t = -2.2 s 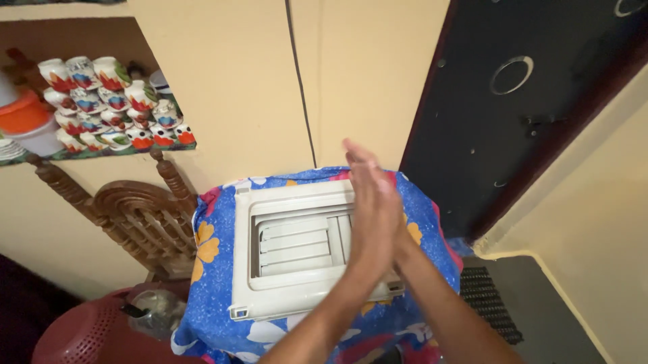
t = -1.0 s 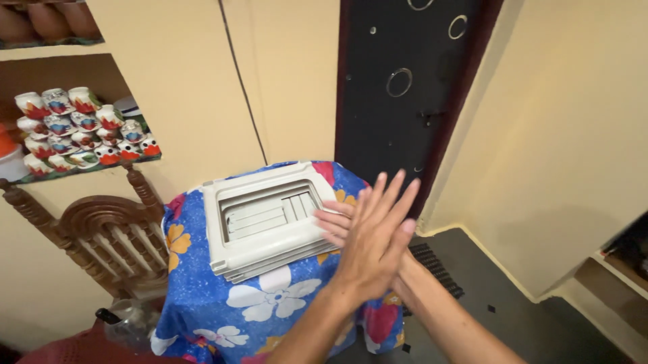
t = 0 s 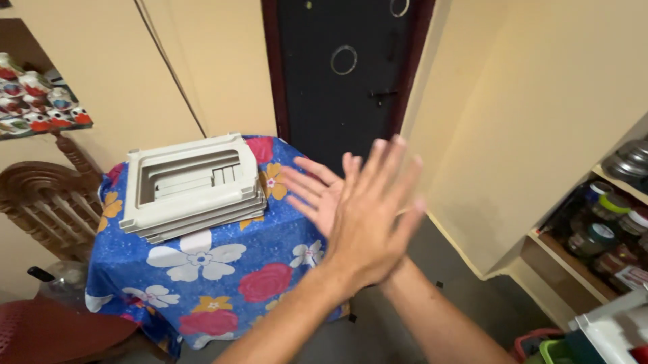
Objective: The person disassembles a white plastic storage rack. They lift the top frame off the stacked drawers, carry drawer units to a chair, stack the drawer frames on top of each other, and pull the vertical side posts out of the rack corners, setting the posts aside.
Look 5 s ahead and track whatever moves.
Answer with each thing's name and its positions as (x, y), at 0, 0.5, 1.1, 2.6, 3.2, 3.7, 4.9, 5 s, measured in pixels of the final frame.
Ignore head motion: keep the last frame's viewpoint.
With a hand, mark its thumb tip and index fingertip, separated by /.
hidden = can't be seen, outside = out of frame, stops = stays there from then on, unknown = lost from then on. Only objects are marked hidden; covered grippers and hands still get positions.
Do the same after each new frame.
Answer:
left hand: (423, 212)/(412, 165) (324, 221)/(331, 180) (272, 271)/(314, 242) outside/(585, 344) outside outside outside outside
right hand: (354, 158)/(298, 159) (334, 201)/(303, 182) (246, 346)/(226, 303) outside/(600, 329) outside outside outside outside

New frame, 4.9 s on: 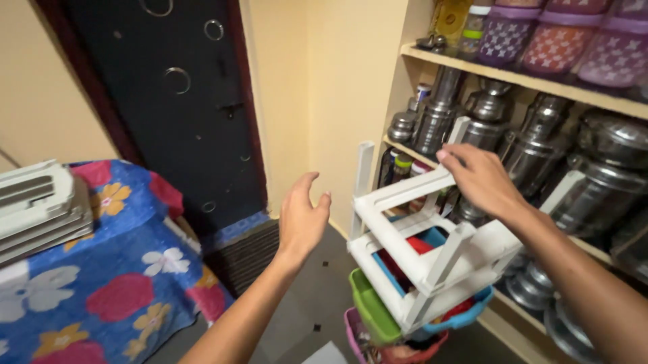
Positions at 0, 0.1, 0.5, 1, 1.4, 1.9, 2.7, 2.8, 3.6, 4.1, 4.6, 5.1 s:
white plastic rack post: (362, 170) (362, 170) (362, 170) (359, 169) (358, 170) (345, 178) (364, 172) stops
left hand: (327, 193)/(314, 171) (335, 185)/(320, 164) (364, 204)/(350, 192) (352, 203)/(344, 198) (352, 204)/(345, 198) (351, 206)/(346, 199) (380, 198)/(367, 198) (384, 201)/(367, 197) (377, 199)/(360, 190) (373, 198)/(357, 190) (373, 197)/(359, 199) (377, 196)/(363, 193)
right hand: (441, 153)/(444, 148) (440, 154)/(440, 151) (381, 170)/(383, 155) (352, 159)/(354, 146) (352, 156)/(358, 149) (341, 165)/(345, 159) (357, 160)/(363, 150) (357, 163)/(362, 150) (354, 175)/(366, 154) stops

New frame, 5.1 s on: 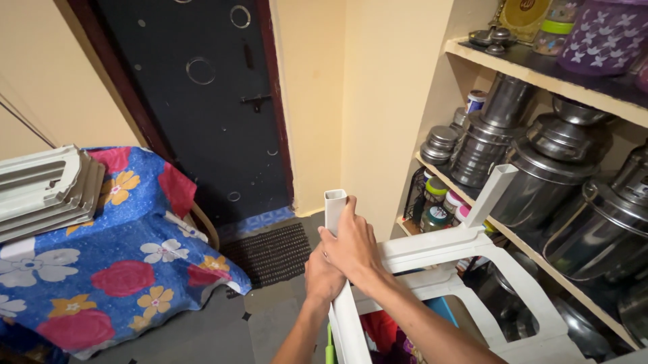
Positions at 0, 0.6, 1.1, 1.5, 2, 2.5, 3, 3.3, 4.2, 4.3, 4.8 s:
white plastic rack post: (334, 218) (324, 222) (332, 219) (326, 222) (327, 223) (336, 219) (325, 226) (339, 219) (337, 221) (341, 220) (323, 227)
right hand: (324, 229)/(350, 201) (317, 232)/(339, 202) (322, 229)/(348, 197) (317, 233)/(340, 200) (318, 234)/(341, 201) (325, 230)/(350, 198) (317, 236)/(339, 202) (326, 229)/(360, 192) (325, 231)/(358, 196) (328, 230)/(363, 195) (316, 236)/(341, 205)

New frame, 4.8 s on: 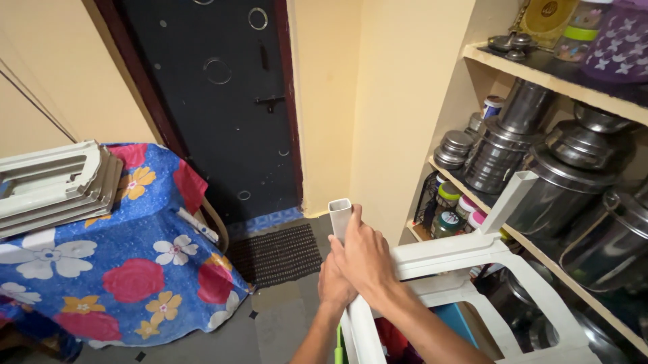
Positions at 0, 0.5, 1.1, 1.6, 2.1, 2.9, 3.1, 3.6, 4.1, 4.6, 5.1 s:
white plastic rack post: (340, 229) (358, 223) (343, 228) (355, 224) (341, 228) (324, 239) (348, 226) (391, 225) (416, 237) (398, 232) (327, 238)
left hand: (368, 255)/(352, 253) (376, 263)/(355, 250) (372, 261)/(353, 250) (374, 262)/(353, 250) (371, 261)/(353, 251) (363, 263)/(336, 246) (372, 267)/(348, 257) (378, 272)/(351, 259) (373, 256)/(340, 244) (408, 267)/(401, 264) (322, 265)/(310, 260)
right hand: (332, 238)/(358, 207) (345, 232)/(379, 200) (335, 236)/(360, 205) (345, 234)/(380, 201) (334, 237)/(358, 206) (326, 248)/(333, 221) (340, 236)/(366, 205) (376, 225)/(401, 206) (403, 227)/(415, 213) (395, 223)/(390, 216) (352, 220)/(353, 204)

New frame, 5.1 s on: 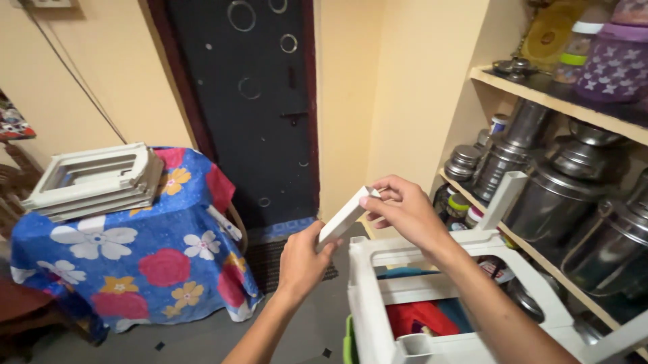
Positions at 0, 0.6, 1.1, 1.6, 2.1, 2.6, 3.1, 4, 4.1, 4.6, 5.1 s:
white plastic rack post: (344, 217) (209, 244) (66, 228) (25, 175) (36, 162) (67, 151) (103, 170) (118, 179) (117, 180) (123, 184) (130, 182)
left hand: (339, 240)/(329, 237) (190, 271)/(185, 251) (24, 253)/(16, 237) outside (3, 169)/outside (25, 168)/(20, 156) (46, 195)/(48, 193) stops
right hand: (365, 200)/(366, 191) (247, 239)/(242, 220) (114, 226)/(111, 210) (67, 175)/(69, 160) (69, 165)/(73, 153) (79, 162)/(89, 156) (106, 177)/(119, 177) (114, 192)/(128, 186) (112, 192)/(127, 188) (116, 192)/(129, 193) (128, 180)/(139, 179)

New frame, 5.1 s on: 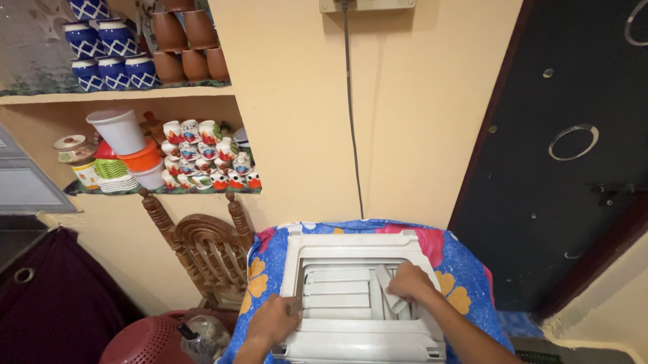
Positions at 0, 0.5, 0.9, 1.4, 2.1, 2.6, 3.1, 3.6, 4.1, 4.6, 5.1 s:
white plastic rack post: (390, 290) (390, 291) (385, 287) (384, 290) (377, 290) stops
left hand: (300, 315)/(299, 305) (300, 316)/(298, 301) (299, 317)/(297, 299) (299, 316)/(297, 300) (298, 317)/(298, 301) (299, 316)/(298, 300) (298, 316)/(298, 300) (299, 317)/(299, 301) (298, 317)/(299, 301) (314, 297)/(307, 272) (325, 276)/(321, 237)
right hand: (390, 289)/(401, 287) (399, 291)/(401, 284) (394, 293)/(396, 285) (384, 299)/(385, 299) (377, 305)/(382, 307) (392, 283)/(375, 272) (379, 295)/(378, 277) (379, 298)/(376, 276) (381, 296)/(376, 275) (404, 282)/(399, 264) (420, 275)/(425, 229)

